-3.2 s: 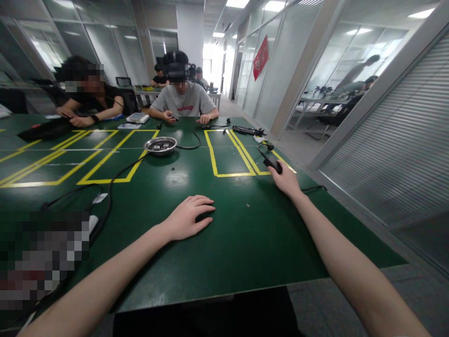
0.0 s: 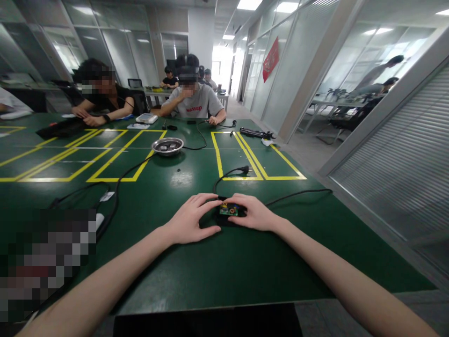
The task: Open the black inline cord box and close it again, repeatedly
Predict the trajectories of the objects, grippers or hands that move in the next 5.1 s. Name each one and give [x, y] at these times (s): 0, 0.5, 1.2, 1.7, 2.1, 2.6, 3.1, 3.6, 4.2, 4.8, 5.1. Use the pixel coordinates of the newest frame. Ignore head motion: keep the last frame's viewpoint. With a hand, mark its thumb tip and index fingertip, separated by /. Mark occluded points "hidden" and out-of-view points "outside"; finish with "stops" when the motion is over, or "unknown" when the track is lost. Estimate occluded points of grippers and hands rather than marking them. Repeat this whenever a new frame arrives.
black inline cord box with circuit board and power cord: [229, 210] [228, 213] [223, 216] [218, 214] [219, 212] [217, 210] [216, 207] [216, 221] stops
left hand: [218, 229]/[221, 209] [216, 232]/[220, 209] [216, 226]/[217, 205] [211, 216]/[211, 206] [216, 227]/[216, 206] [212, 219]/[215, 204] [208, 207]/[208, 204] [203, 204]/[188, 218] [205, 206]/[193, 220] [206, 208]/[196, 219] [205, 207]/[197, 215]
right hand: [230, 218]/[223, 205] [227, 220]/[222, 208] [231, 213]/[227, 215] [226, 211]/[222, 211] [225, 210]/[221, 206] [224, 208]/[219, 205] [222, 206]/[220, 205] [225, 217]/[226, 221] [225, 220]/[224, 222] [225, 212]/[235, 221] [225, 213]/[232, 221]

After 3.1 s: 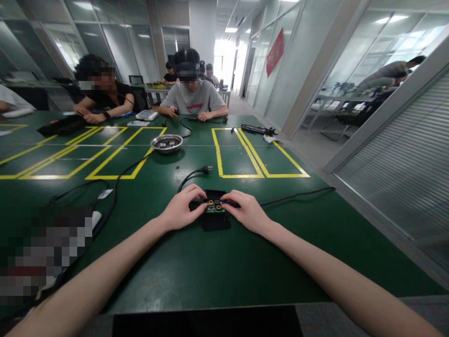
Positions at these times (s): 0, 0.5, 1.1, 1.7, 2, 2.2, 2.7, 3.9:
black inline cord box with circuit board and power cord: [215, 206] [215, 220] stops
black plastic box lid: [215, 195] [215, 195] [215, 195] [215, 195] [215, 195] [215, 196] [217, 204] [217, 215]
left hand: [206, 205]/[207, 202] [202, 202]/[187, 216] [204, 205]/[192, 218] [205, 206]/[195, 217] [204, 205]/[196, 213] [202, 202]/[203, 197] [205, 207]/[208, 205] [208, 225]/[211, 215]
right hand: [222, 204]/[220, 204] [224, 216]/[225, 219] [224, 218]/[223, 220] [224, 211]/[234, 220] [224, 212]/[232, 219] [226, 208]/[225, 206] [227, 208]/[219, 198] [222, 230]/[213, 213]

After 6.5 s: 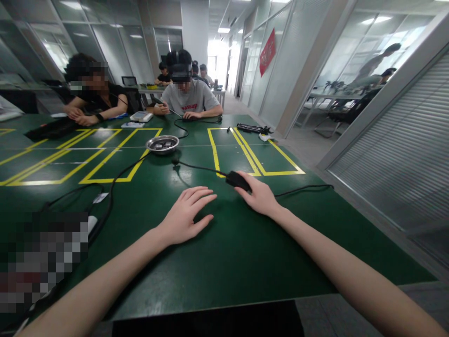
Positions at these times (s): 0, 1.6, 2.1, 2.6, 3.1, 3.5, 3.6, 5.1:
black inline cord box with circuit board and power cord: [239, 182] [289, 167] [285, 173] [275, 174] [265, 176] [215, 225] [216, 225] [212, 215]
black plastic box lid: [239, 179] [289, 164] [291, 171] hidden hidden hidden hidden [208, 195]
left hand: [211, 216]/[218, 200] [214, 225]/[219, 221] [214, 224]/[219, 222] [213, 225]/[219, 222] [214, 224]/[219, 221] [218, 234]/[217, 215] [217, 234]/[217, 214] [207, 225]/[216, 201]
right hand: [236, 187]/[234, 173] [282, 167]/[290, 167] [293, 168]/[294, 168] unknown

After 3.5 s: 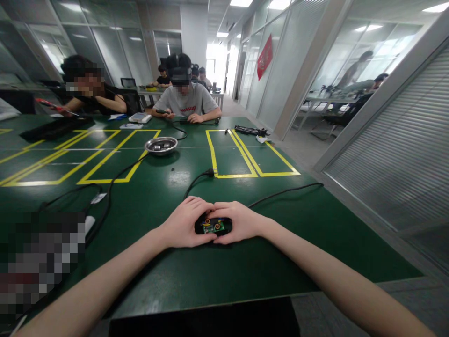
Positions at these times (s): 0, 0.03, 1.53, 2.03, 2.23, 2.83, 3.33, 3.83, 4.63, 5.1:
black inline cord box with circuit board and power cord: [213, 226] [214, 226] [210, 216] [209, 211] [208, 212] [206, 210] [207, 212] [210, 220] stops
left hand: [216, 235]/[215, 216] [215, 235]/[215, 215] [205, 225]/[214, 201] [205, 218]/[211, 199] [196, 212]/[197, 210] [196, 212]/[195, 213] [200, 216]/[193, 218] [202, 225]/[198, 224] [198, 219]/[198, 223] [199, 223]/[193, 225]
right hand: [215, 244]/[206, 224] [216, 242]/[207, 223] [218, 217]/[217, 215] [217, 217]/[215, 211] [217, 220]/[213, 211] [213, 216]/[215, 206] [223, 200]/[235, 211] [223, 213]/[227, 219] [221, 216]/[222, 221] [221, 216]/[222, 222]

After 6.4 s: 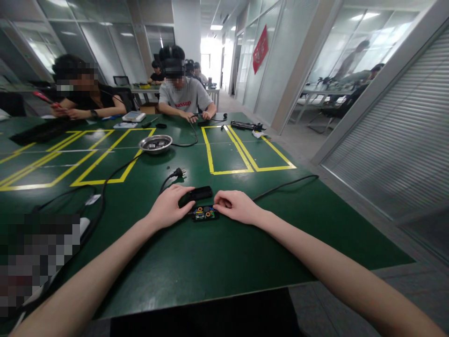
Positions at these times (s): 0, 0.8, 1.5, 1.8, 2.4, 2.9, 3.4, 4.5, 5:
black inline cord box with circuit board and power cord: [204, 213] [205, 214] [207, 214] [207, 214] [206, 214] [208, 214] [202, 214] [207, 210] [239, 170]
black plastic box lid: [199, 194] [203, 200] [206, 210] [207, 210] [206, 210] [207, 211] [202, 211] [207, 207] [238, 168]
left hand: [193, 202]/[196, 191] [189, 205]/[201, 194] [197, 223]/[202, 211] [198, 220]/[202, 211] [202, 220]/[203, 212] [206, 220]/[204, 214] [207, 219]/[196, 222] [205, 216]/[200, 211] [204, 211]/[214, 196]
right hand: [214, 208]/[217, 208] [217, 203]/[207, 199] [221, 212]/[210, 208] [215, 224]/[206, 208] [210, 225]/[205, 210] [209, 223]/[204, 208] [213, 217]/[200, 212] [208, 220]/[203, 203] [237, 178]/[234, 162]

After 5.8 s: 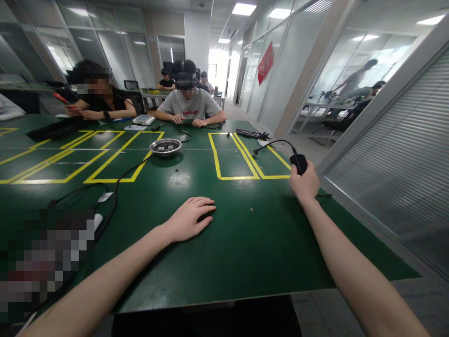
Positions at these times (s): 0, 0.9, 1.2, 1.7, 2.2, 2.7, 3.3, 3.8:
black inline cord box with circuit board and power cord: [299, 164] [283, 176] [283, 177] [289, 172] [282, 175] [282, 176] [286, 176] [228, 205]
black plastic box lid: [299, 163] [288, 171] hidden hidden hidden hidden hidden hidden
right hand: [291, 167]/[302, 163] [289, 171]/[291, 175] [289, 172]/[292, 174] [279, 174]/[287, 173] [277, 178]/[281, 177] [278, 179]/[281, 174] [276, 178]/[282, 176] [226, 212]/[224, 203]

